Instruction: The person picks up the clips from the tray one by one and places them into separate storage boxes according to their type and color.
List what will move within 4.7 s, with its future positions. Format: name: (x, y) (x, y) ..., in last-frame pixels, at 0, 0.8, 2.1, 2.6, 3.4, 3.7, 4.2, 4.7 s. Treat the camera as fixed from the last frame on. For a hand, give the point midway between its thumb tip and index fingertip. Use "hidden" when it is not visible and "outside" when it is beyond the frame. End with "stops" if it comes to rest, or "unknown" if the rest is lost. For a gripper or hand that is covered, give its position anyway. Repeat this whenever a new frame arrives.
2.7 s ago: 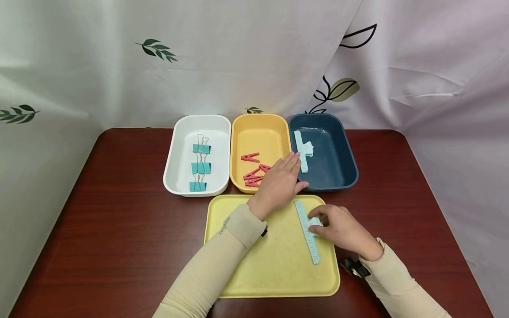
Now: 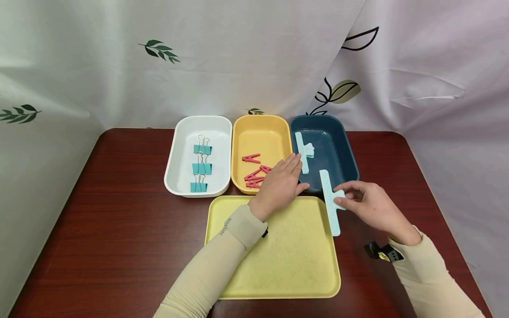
light blue bag clip: (331, 202) (330, 181) (333, 156) (330, 151) (322, 149) (320, 150) stops
right hand: (334, 197) (333, 176) (337, 150) (333, 145) (324, 143) (322, 144) stops

